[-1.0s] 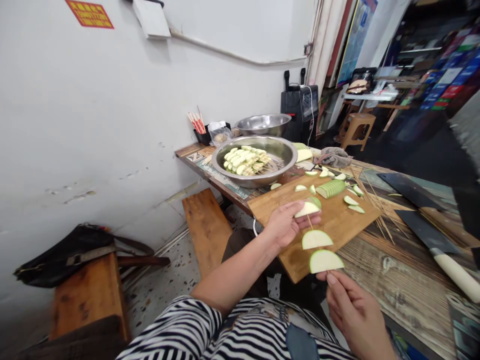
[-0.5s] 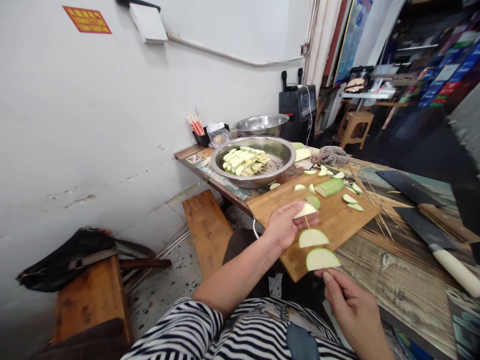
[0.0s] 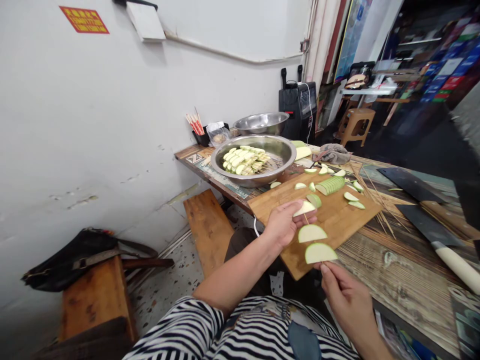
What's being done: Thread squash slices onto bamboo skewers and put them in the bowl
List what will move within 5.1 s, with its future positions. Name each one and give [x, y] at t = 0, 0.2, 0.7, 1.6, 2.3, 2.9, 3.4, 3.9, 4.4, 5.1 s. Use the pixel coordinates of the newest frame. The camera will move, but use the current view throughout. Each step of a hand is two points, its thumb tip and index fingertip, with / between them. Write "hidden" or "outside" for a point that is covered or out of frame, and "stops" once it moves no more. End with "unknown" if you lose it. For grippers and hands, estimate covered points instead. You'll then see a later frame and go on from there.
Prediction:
bamboo skewer with squash slices: [316, 243] [315, 243] [315, 242] [323, 226] [323, 226] [315, 232] [319, 231] [315, 233] [315, 238] [361, 242]
half-moon squash slice: [305, 208] [305, 209] [307, 211] [319, 206] [320, 206] [308, 208] [312, 207] [307, 208] [308, 214] [358, 224]
left hand: [302, 201]/[306, 203] [301, 203]/[306, 204] [306, 206]/[309, 207] [330, 224]/[330, 231] [333, 227]/[331, 233] [312, 207]/[316, 210] [324, 212]/[322, 215] [302, 195]/[312, 203] [307, 203]/[311, 209] [325, 211]/[324, 200]
right hand: [321, 268]/[315, 269] [321, 268]/[313, 269] [322, 264]/[312, 268] [325, 252]/[316, 260] [324, 250]/[317, 260] [319, 255]/[311, 261] [324, 256]/[316, 263] [323, 256]/[316, 264] [321, 260]/[317, 274] [366, 268]/[356, 270]

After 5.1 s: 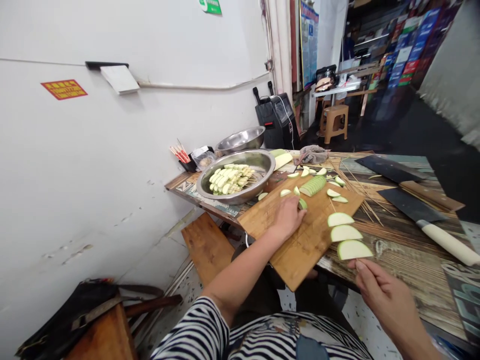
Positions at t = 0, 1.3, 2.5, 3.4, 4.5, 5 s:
bamboo skewer with squash slices: [347, 236] [306, 245] [306, 249] [305, 250] [306, 247] [312, 239]
half-moon squash slice: [341, 219] [297, 231] [298, 234] [297, 235] [299, 233] [304, 226]
small half-moon squash slice: [301, 204] [282, 208] [282, 210] [285, 212] [292, 216] [294, 215]
left hand: [309, 212]/[306, 202] [276, 207]/[286, 203] [277, 210]/[288, 205] [282, 207]/[288, 210] [291, 211]/[296, 213] [285, 212]/[296, 212]
right hand: [355, 263]/[349, 267] [319, 274]/[314, 280] [320, 278]/[317, 285] [318, 280]/[314, 285] [317, 277]/[315, 285] [330, 274]/[326, 269]

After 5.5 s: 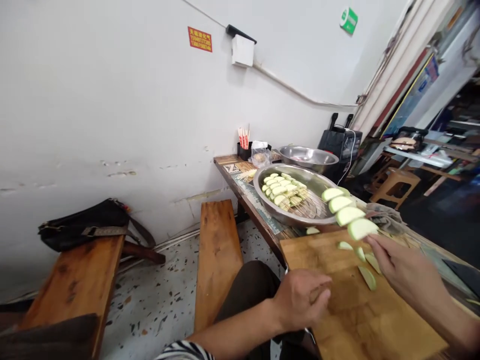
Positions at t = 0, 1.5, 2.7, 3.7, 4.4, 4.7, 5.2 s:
thin bamboo skewer: hidden [445, 294] [382, 293] [375, 294] [375, 294] [381, 300] [390, 319]
green-skinned squash slice: [367, 277] [367, 277] [353, 249] [354, 252] [356, 253] [358, 256] [361, 259]
left hand: [330, 298]/[336, 285] [360, 293]/[358, 285] [358, 249]/[356, 247] [351, 242]/[356, 247] [352, 244]/[357, 248] [356, 248]/[359, 251] [359, 252]/[361, 254]

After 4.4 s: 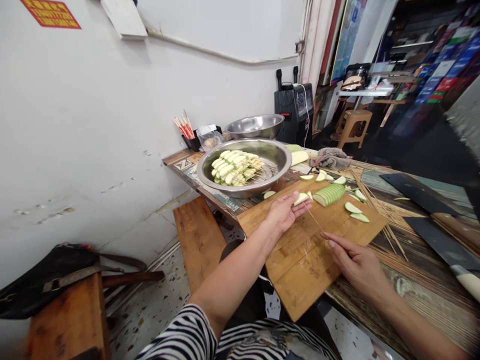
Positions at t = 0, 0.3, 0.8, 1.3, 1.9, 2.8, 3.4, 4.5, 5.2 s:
thin bamboo skewer: [319, 226] [320, 229] [325, 241] [324, 230] [325, 227] [336, 228] [334, 230] [335, 230] [329, 270]
green-skinned squash slice: [301, 199] [304, 201] [307, 203] [315, 207] [317, 203] [335, 220] [331, 221] [335, 220] [299, 215]
small squash wedge: [295, 195] [295, 195] [295, 195] [295, 195] [295, 195] [295, 195] [298, 193] [299, 212] [299, 212]
left hand: [297, 192]/[300, 195] [301, 195]/[303, 196] [304, 197]/[305, 198] [311, 201]/[315, 202] [316, 202]/[317, 201] [330, 211]/[332, 210] [301, 196]/[301, 194] [347, 223]/[339, 222] [296, 209]/[305, 211]
right hand: [329, 244]/[321, 237] [327, 242]/[317, 240] [320, 236]/[316, 241] [324, 230]/[319, 233] [324, 230]/[317, 230] [334, 229]/[329, 236] [332, 230]/[324, 235] [335, 238]/[325, 233] [362, 338]/[347, 302]

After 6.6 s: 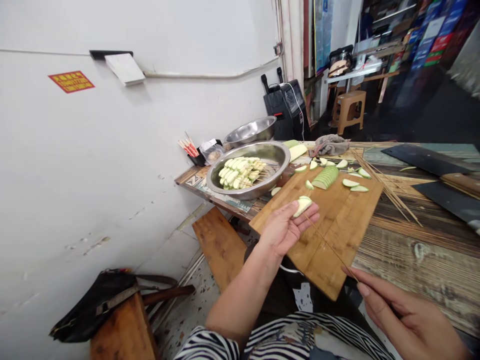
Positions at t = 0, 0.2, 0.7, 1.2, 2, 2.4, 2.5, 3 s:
thin bamboo skewer: [331, 249] [333, 250] [330, 250] [334, 240] [352, 243] [359, 233] [358, 232] [373, 250]
green-skinned squash slice: [302, 206] [304, 206] [311, 209] [329, 218] [337, 235] [343, 226] [342, 224] [353, 226]
left hand: [297, 202]/[305, 202] [300, 202]/[307, 202] [307, 204]/[316, 203] [330, 216]/[334, 215] [337, 229]/[338, 217] [340, 238]/[338, 222] [339, 235]/[337, 221] [334, 220]/[326, 213]
right hand: [360, 293]/[344, 268] [357, 293]/[340, 270] [346, 281]/[332, 271] [345, 273]/[333, 263] [365, 259]/[356, 250] [372, 251]/[365, 242] [371, 254]/[363, 245] [395, 280]/[377, 272]

